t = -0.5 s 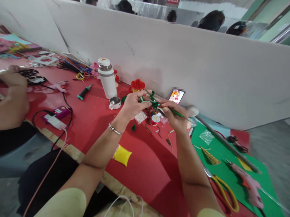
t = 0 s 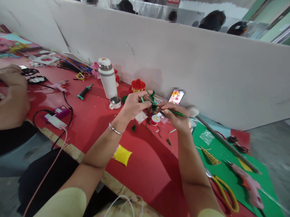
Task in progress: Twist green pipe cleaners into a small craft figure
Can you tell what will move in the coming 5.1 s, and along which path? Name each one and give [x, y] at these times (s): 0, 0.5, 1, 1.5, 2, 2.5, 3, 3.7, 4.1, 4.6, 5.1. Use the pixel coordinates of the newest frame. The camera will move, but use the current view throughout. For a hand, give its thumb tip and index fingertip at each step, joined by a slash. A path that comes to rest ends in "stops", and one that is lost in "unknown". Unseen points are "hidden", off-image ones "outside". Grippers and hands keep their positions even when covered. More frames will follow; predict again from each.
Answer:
small dark green craft figure: [153, 105] [153, 103] [153, 103] [153, 102] [155, 101] [151, 104] [154, 107] [156, 105] [156, 104] [149, 108] [147, 112]
thin green-handled craft hook: [177, 113] [174, 114] [173, 113] [173, 113] [165, 117] [170, 115] [173, 112] [174, 114] [173, 113] [166, 118] [167, 124]
left hand: [153, 104]/[154, 93] [150, 103]/[154, 92] [151, 102]/[153, 91] [154, 102]/[153, 91] [158, 102]/[155, 93] [151, 106]/[152, 98] [155, 107]/[158, 101] [156, 105]/[158, 96] [155, 104]/[156, 93] [147, 108]/[147, 96] [146, 110]/[143, 96]
right hand: [163, 110]/[161, 109] [160, 110]/[158, 109] [159, 109]/[157, 108] [159, 107]/[157, 106] [156, 111]/[156, 108] [158, 112]/[155, 111] [164, 110]/[160, 108] [161, 108]/[159, 106] [160, 108]/[159, 106] [152, 113]/[151, 110] [153, 119]/[150, 115]

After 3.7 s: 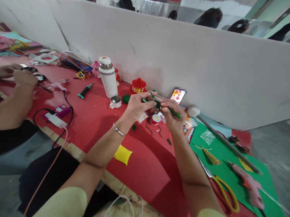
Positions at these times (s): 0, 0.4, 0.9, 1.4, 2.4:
small dark green craft figure: [157, 104] [157, 104] [150, 108] [148, 111] [150, 110]
thin green-handled craft hook: [175, 113] [174, 113] [167, 118] [168, 124] [170, 120]
left hand: [158, 104]/[159, 96] [156, 104]/[157, 92] [148, 107]/[148, 96] [147, 109]/[144, 95] [149, 108]/[144, 94]
right hand: [162, 108]/[161, 105] [162, 107]/[160, 105] [153, 113]/[152, 110] [154, 118]/[152, 114] [157, 113]/[154, 109]

